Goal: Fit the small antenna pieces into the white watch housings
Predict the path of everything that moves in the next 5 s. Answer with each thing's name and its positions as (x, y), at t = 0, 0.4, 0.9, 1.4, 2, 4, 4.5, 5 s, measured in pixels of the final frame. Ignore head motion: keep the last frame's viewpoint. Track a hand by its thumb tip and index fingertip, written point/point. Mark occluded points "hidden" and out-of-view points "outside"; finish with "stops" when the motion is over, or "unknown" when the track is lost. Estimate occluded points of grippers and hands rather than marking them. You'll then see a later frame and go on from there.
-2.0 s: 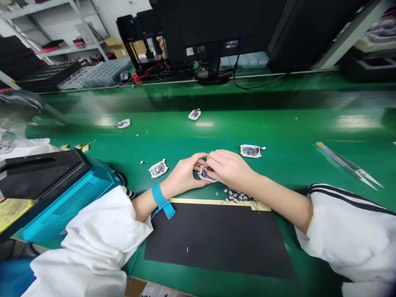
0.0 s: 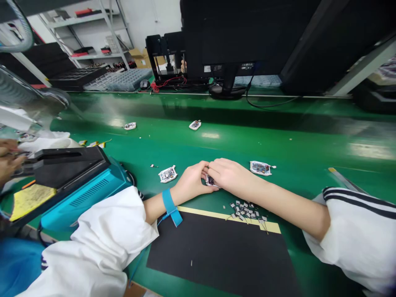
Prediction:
white watch housing: (210, 180) (211, 168) (177, 138) (174, 136) stops
white watch housing: (195, 125) (195, 125) (200, 129) (229, 170) (220, 173) hidden hidden hidden
white watch housing: (130, 125) (130, 125) (130, 125) (130, 125) (130, 125) (97, 123) (99, 125) (145, 117)
left hand: (218, 189)/(214, 171) (214, 175)/(206, 149) (181, 142)/(176, 129) (229, 180)/(235, 181) (228, 210)/(224, 209) unknown
right hand: (211, 176)/(210, 175) (211, 145)/(203, 143) (195, 133)/(197, 129) (226, 180)/(220, 164) (225, 174)/(218, 170) (112, 128)/(116, 125) (111, 129)/(114, 126) (155, 122)/(158, 120)

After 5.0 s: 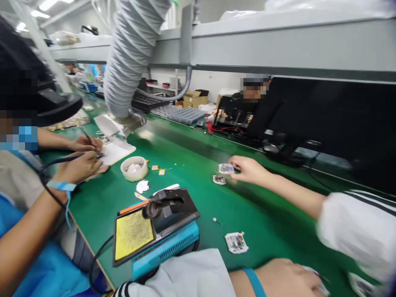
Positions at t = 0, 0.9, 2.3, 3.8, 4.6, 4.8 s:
white watch housing: hidden (317, 280) (308, 273) (309, 275) stops
white watch housing: (226, 168) (345, 267) stops
small black pressing tool: hidden (341, 289) (334, 285) (332, 285) (353, 290) outside
right hand: (230, 173)/(232, 172) (320, 292)/outside (315, 287)/(337, 296) (312, 289)/(335, 296) (343, 285)/(341, 290) outside/(333, 281)

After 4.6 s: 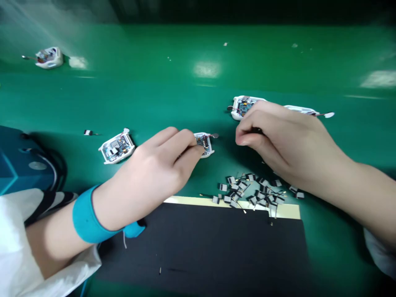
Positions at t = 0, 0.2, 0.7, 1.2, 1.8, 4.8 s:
small black pressing tool: (255, 131) (256, 140) (241, 145) (222, 143) (219, 152) hidden
left hand: (201, 156)/(197, 157) (198, 156)/(196, 156) (192, 155)/(196, 153) stops
right hand: (240, 133)/(242, 139) (238, 148)/(231, 134) (225, 158)/(225, 149) (215, 144)/(211, 146) (212, 155)/(220, 161) unknown

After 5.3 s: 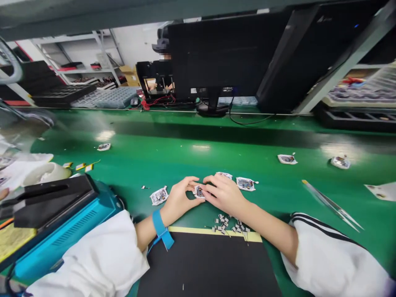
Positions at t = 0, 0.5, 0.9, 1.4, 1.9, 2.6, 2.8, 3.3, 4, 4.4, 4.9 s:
white watch housing: (200, 191) (201, 193) (199, 192) (192, 168) (183, 161) stops
white watch housing: (223, 176) (223, 176) (223, 176) (224, 179) (212, 183) (206, 192) (202, 193) (205, 194) (205, 191) (204, 191) (192, 162)
small black pressing tool: hidden hidden hidden (239, 183) hidden hidden hidden hidden (213, 188) hidden hidden
small antenna piece with wire: hidden hidden hidden hidden hidden (198, 197) (194, 190) (198, 194) hidden hidden (198, 188)
left hand: (205, 201)/(200, 181) (205, 202)/(199, 181) (205, 201)/(200, 180) (196, 174)/(191, 161) (221, 239)/(215, 232) (195, 200)/(200, 198) (196, 195)/(200, 192) (197, 198)/(201, 194) (202, 197)/(207, 195) (197, 191)/(201, 188) (195, 190)/(199, 189)
right hand: (204, 191)/(203, 191) (201, 188)/(203, 189) (199, 188)/(198, 188) (230, 190)/(227, 174) (216, 191)/(217, 181) (204, 202)/(203, 188) (203, 201)/(209, 191) (205, 204)/(196, 184) (205, 206)/(205, 190) (206, 200)/(200, 187) (192, 167)/(194, 161)

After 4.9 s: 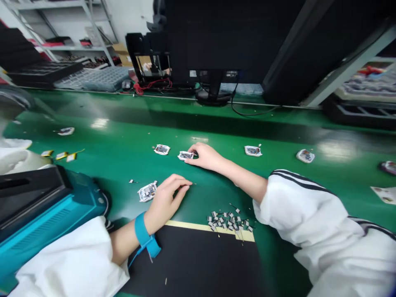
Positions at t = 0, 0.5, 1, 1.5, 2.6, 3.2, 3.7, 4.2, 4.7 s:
white watch housing: (186, 155) (164, 144) (166, 148) (173, 146) (169, 150) stops
white watch housing: (253, 151) (253, 151) (253, 151) (253, 151) (206, 199) (219, 195) (201, 194) (209, 196) (212, 197)
small antenna piece with wire: (191, 184) (191, 186) (192, 189) (191, 188) (194, 185) (196, 192) hidden hidden hidden
left hand: (188, 187)/(192, 185) (188, 187)/(194, 187) (188, 188)/(194, 189) (188, 188)/(194, 188) (190, 189)/(194, 188) (194, 196)/(198, 194) (195, 197)/(199, 194) (196, 197)/(201, 195) (198, 198)/(202, 197)
right hand: (186, 160)/(189, 154) (173, 141)/(171, 137) (164, 145)/(167, 142) (175, 147)/(179, 143) (206, 198)/(201, 181) (203, 196)/(200, 183) (199, 203)/(197, 187) (199, 203)/(200, 190) (199, 203)/(201, 190)

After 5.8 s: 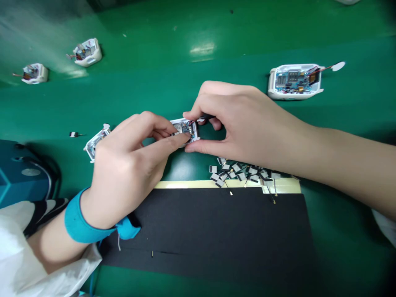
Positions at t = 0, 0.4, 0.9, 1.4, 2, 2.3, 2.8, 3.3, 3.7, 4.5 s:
white watch housing: (184, 132) (185, 131) (186, 132) (184, 133) (173, 136) (172, 136) (171, 136) (165, 139) (172, 139) (167, 143)
small black pressing tool: (207, 117) (208, 117) (207, 117) (215, 97) (197, 116) (192, 130) (186, 150) hidden hidden hidden
left hand: (176, 144)/(189, 138) (175, 143)/(188, 137) (174, 143)/(190, 136) (177, 142)/(190, 139) (179, 144)/(186, 142) (178, 143)/(180, 145) (170, 144)/(178, 148) (171, 156)/(173, 123) (172, 159)/(166, 86) (178, 163)/(157, 97)
right hand: (186, 150)/(190, 122) (188, 149)/(191, 123) (188, 152)/(193, 127) (210, 100)/(196, 109) (189, 128)/(205, 128) (184, 134)/(200, 139) (178, 145)/(198, 153) (191, 93)/(209, 98) (175, 140)/(183, 138) (165, 134)/(179, 134)

